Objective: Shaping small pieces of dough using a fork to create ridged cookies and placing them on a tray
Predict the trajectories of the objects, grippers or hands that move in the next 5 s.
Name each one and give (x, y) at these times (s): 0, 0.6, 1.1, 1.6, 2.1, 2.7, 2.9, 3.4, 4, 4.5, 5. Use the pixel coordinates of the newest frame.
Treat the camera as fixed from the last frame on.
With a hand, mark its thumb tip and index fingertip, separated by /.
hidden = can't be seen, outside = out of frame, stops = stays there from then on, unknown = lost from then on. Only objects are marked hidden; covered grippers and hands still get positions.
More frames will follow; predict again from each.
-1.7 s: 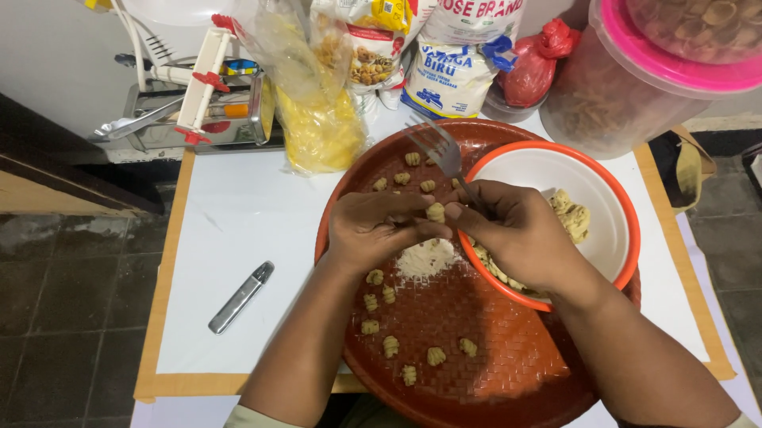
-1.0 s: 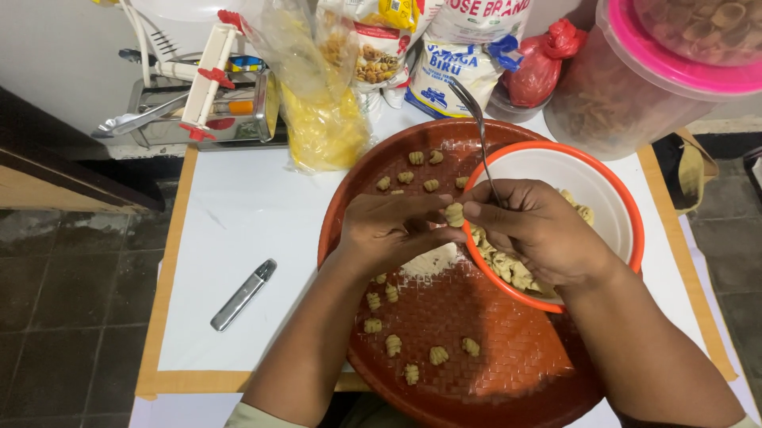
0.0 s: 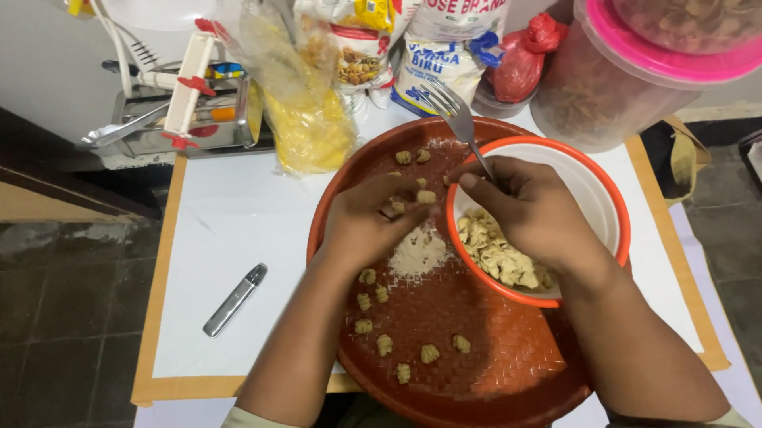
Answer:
metal fork: (475, 150) (467, 158) (474, 155) (479, 193) (505, 162) (459, 184) (457, 184) (476, 168) (476, 166) (467, 155) (446, 172)
left hand: (437, 204)/(423, 186) (389, 219)/(382, 204) (387, 204)/(376, 201) (385, 171)/(378, 161) (391, 177)/(389, 169) (395, 178)/(387, 172) (393, 175)/(388, 173) (393, 175)/(392, 173) (388, 172)/(387, 173) (443, 210)/(434, 198) (440, 216)/(429, 183)
right hand: (462, 182)/(455, 183) (469, 184)/(468, 186) (475, 181)/(476, 177) (536, 201)/(508, 198) (523, 201)/(552, 192) (462, 228)/(482, 213) (464, 218)/(483, 212) (485, 198)/(481, 193) (482, 204)/(491, 192) (421, 213)/(423, 197) (443, 203)/(444, 191)

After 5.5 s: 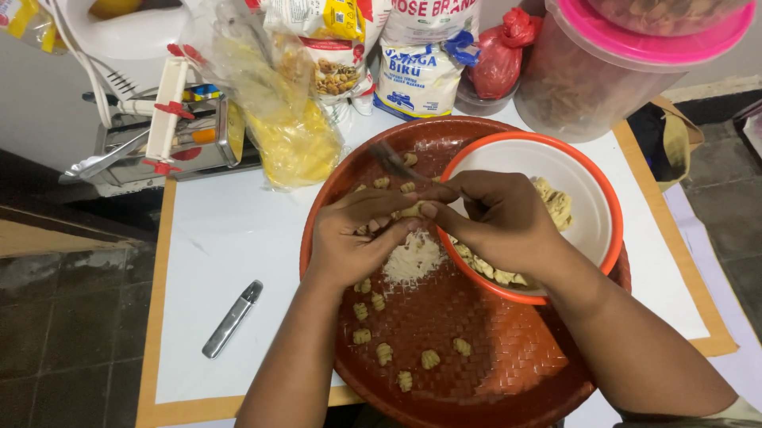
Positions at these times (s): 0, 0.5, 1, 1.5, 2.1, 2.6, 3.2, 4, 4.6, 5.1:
metal fork: (426, 182) (427, 202) (527, 139) (439, 205) (421, 251) (425, 201) (428, 195) (392, 231) (397, 268) (396, 322)
small ridged dough piece: (413, 210) (408, 220) (386, 199) (392, 202) (376, 202) (368, 186) (370, 174) (340, 203) (342, 245) (330, 323)
left hand: (420, 214)/(412, 198) (422, 221)/(416, 207) (373, 185)/(395, 186) (397, 219)/(385, 189) (381, 212)/(377, 180) (350, 183)/(365, 165) (361, 187)/(371, 145) (345, 221)/(344, 179) (334, 269)/(346, 221) (300, 333)/(338, 284)
right hand: (425, 206)/(424, 202) (427, 216)/(429, 206) (536, 150)/(521, 151) (434, 211)/(420, 191) (421, 250)/(394, 202) (435, 203)/(432, 206) (440, 204)/(436, 209) (398, 225)/(397, 247) (415, 264)/(452, 290) (407, 323)/(447, 332)

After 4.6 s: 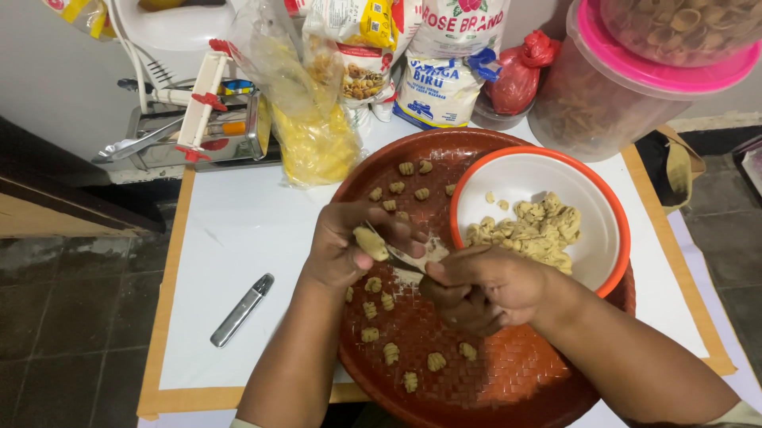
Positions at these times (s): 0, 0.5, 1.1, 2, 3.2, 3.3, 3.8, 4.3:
metal fork: (419, 270) (416, 322) (404, 271) (416, 267) (416, 279) (413, 281) (416, 270) (431, 289)
small ridged dough piece: (370, 244) (363, 315) (376, 240) (404, 253) (397, 261) (394, 257) (406, 250) (415, 264)
left hand: (361, 266)/(376, 221) (330, 324)/(375, 277) (365, 248)/(397, 220) (430, 286)/(429, 256) (411, 281)/(413, 265) (409, 274)/(409, 262) (424, 277)/(429, 248) (410, 286)/(424, 252)
right hand: (437, 267)/(471, 295) (427, 324)/(466, 335) (420, 266)/(429, 303) (420, 261)/(420, 284) (412, 266)/(448, 324) (413, 268)/(447, 321) (425, 261)/(442, 310) (442, 259)/(442, 303)

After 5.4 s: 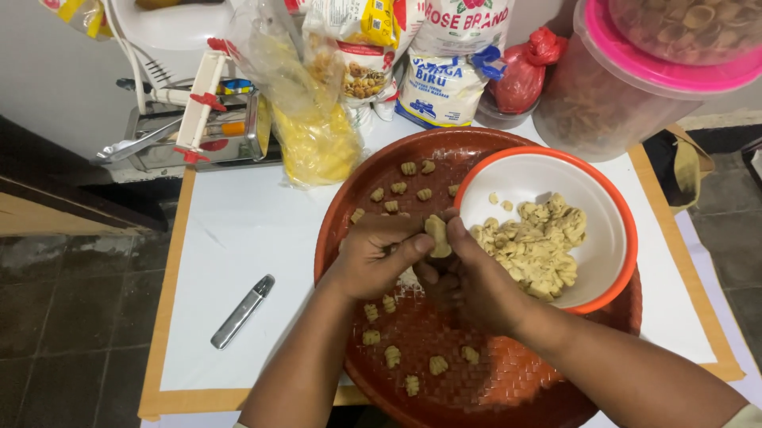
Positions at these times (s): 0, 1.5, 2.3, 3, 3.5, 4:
metal fork: (442, 262) (437, 218) (426, 208) (440, 213) (429, 219) (409, 230)
small ridged dough piece: (437, 235) (408, 200) (403, 194) (377, 172) (385, 184) (364, 195)
left hand: (430, 239)/(435, 265) (410, 209)/(420, 195) (409, 195)/(411, 220) (384, 167)/(392, 188) (386, 173)/(408, 179) (391, 187)/(416, 191)
right hand: (458, 205)/(424, 273) (419, 222)/(433, 199) (422, 211)/(431, 208) (477, 187)/(485, 173) (438, 222)/(425, 221) (420, 235)/(422, 266)

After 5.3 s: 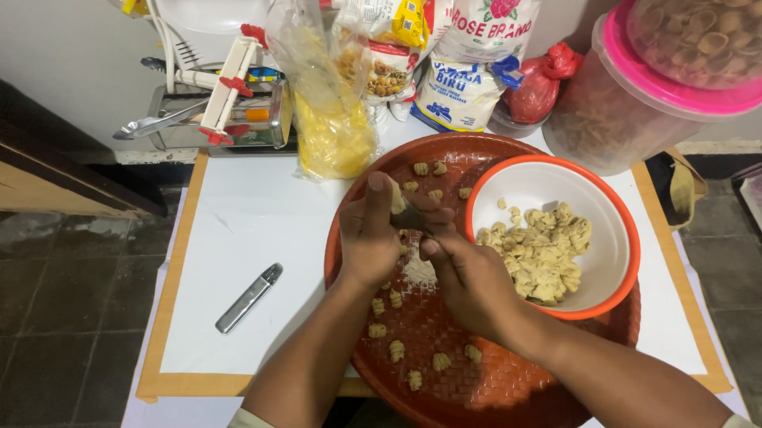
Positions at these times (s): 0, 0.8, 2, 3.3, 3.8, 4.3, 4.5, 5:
metal fork: (424, 229) (431, 224) (434, 225) (485, 234) stops
small ridged dough piece: (394, 196) (396, 179) (394, 181) (435, 228) stops
left hand: (393, 175)/(435, 219) (381, 178)/(396, 150) (368, 182)/(392, 148) (429, 179)/(458, 213) (426, 179)/(460, 212) (441, 192)/(448, 227) (443, 193)/(460, 225) (446, 193)/(455, 230)
right hand: (425, 235)/(425, 257) (445, 236)/(427, 251) (440, 233)/(431, 256) (503, 243)/(497, 240) stops

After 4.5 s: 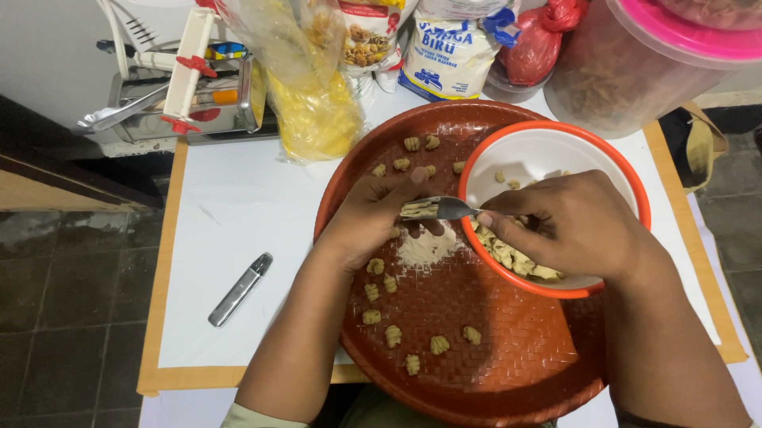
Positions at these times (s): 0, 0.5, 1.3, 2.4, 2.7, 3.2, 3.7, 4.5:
metal fork: (474, 212) (475, 212) (475, 213) (478, 206) (480, 206) (482, 206) (492, 193) (499, 191)
small ridged dough piece: (418, 210) (418, 211) (417, 212) (417, 202) (418, 202) (415, 202) (426, 184) (428, 178)
left hand: (426, 172)/(447, 205) (428, 172)/(441, 212) (432, 174)/(436, 215) (419, 163)/(442, 189) (419, 173)/(434, 189) (422, 173)/(428, 194) (418, 180)/(434, 165) (426, 193)/(424, 167)
right hand: (492, 220)/(489, 217) (490, 222)/(488, 219) (488, 221)/(486, 222) (491, 217)/(493, 220) (493, 216)/(494, 218) (493, 214)/(501, 222) (512, 204)/(507, 207) (515, 199)/(513, 205)

